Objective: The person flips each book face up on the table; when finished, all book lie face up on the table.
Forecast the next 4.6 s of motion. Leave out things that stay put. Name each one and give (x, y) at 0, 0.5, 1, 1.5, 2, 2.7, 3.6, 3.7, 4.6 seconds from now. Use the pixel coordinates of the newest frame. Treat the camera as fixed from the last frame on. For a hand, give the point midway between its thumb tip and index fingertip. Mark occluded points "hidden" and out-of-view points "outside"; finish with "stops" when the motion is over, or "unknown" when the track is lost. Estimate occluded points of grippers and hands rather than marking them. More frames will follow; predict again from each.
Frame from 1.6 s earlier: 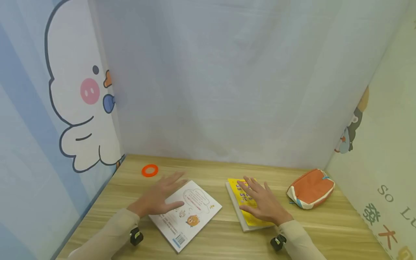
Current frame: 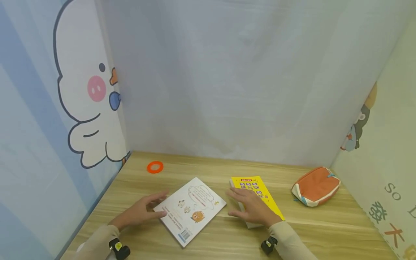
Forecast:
left hand: (168, 198) (166, 203) (166, 204) (167, 204) (165, 203) (165, 207) stops
right hand: (224, 198) (222, 203) (219, 205) (219, 202) (218, 199) (218, 198) (216, 191) (215, 190) (211, 191)

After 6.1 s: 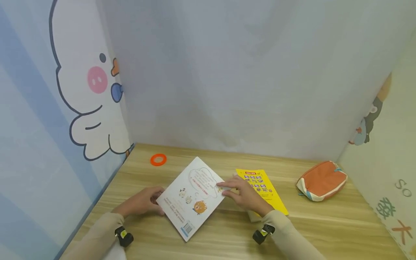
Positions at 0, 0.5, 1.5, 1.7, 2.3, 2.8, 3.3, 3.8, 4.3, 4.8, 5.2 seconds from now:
white book with orange cat illustration: (192, 198) (193, 198) (194, 199) (194, 199) (195, 200) (197, 198) (196, 199) (195, 196) (194, 192) (199, 189) (198, 182)
left hand: (167, 200) (167, 197) (169, 196) (169, 196) (169, 196) (167, 191) stops
right hand: (216, 187) (218, 188) (219, 185) (219, 185) (222, 184) (224, 183) (223, 184) (222, 181) (223, 179) (225, 176) (226, 172)

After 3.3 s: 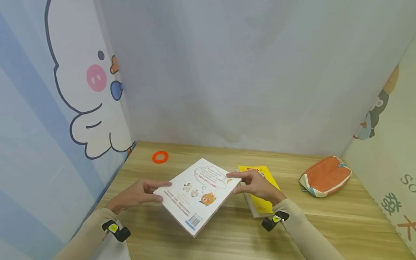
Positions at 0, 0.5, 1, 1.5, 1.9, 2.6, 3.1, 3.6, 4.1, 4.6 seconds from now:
white book with orange cat illustration: (198, 196) (196, 193) (196, 189) (200, 186) (200, 179) (199, 179) (200, 183) (200, 188) stops
left hand: (168, 188) (167, 187) (166, 186) (168, 187) (168, 187) (162, 194) (167, 191) (165, 181) (168, 189) (166, 189)
right hand: (225, 181) (224, 178) (225, 176) (227, 173) (228, 169) (228, 169) (228, 169) (225, 167) (224, 170) (220, 173)

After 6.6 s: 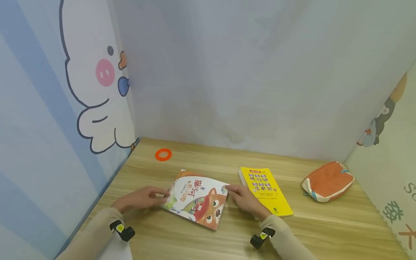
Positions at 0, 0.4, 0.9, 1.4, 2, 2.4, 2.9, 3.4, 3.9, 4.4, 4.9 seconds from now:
left hand: (169, 194) (172, 183) (181, 171) (184, 171) (185, 170) (180, 174) (173, 181) (171, 192) (171, 206) (169, 212) (167, 214)
right hand: (223, 186) (223, 197) (220, 219) (212, 223) (211, 221) (218, 212) (223, 199) (224, 191) (221, 186) (218, 181) (216, 178)

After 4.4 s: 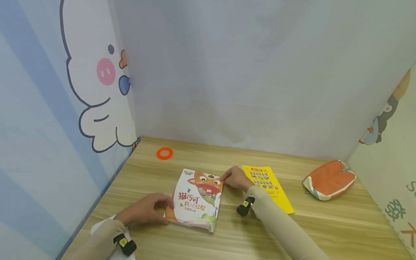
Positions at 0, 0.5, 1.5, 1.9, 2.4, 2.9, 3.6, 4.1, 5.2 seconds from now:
white book with orange cat illustration: (196, 199) (196, 197) (195, 190) (193, 189) stops
left hand: (171, 210) (170, 213) (171, 208) (169, 206) (167, 205) (166, 205) (166, 205) (166, 205) (199, 165)
right hand: (219, 180) (218, 176) (214, 169) (212, 168) (213, 168) (213, 168) (213, 168) (213, 168) (277, 189)

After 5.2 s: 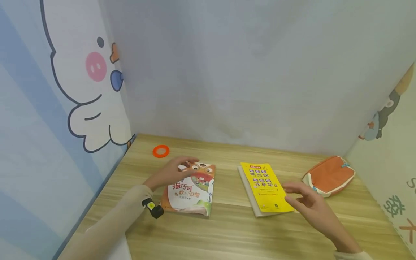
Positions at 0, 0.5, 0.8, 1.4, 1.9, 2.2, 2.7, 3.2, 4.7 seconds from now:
yellow book: (266, 188) (266, 188) (266, 188) (266, 188) (266, 188) (266, 189) (270, 199) stops
left hand: (197, 164) (225, 159) (239, 166) (241, 172) (240, 171) (239, 172) (241, 177) (241, 179) (241, 180)

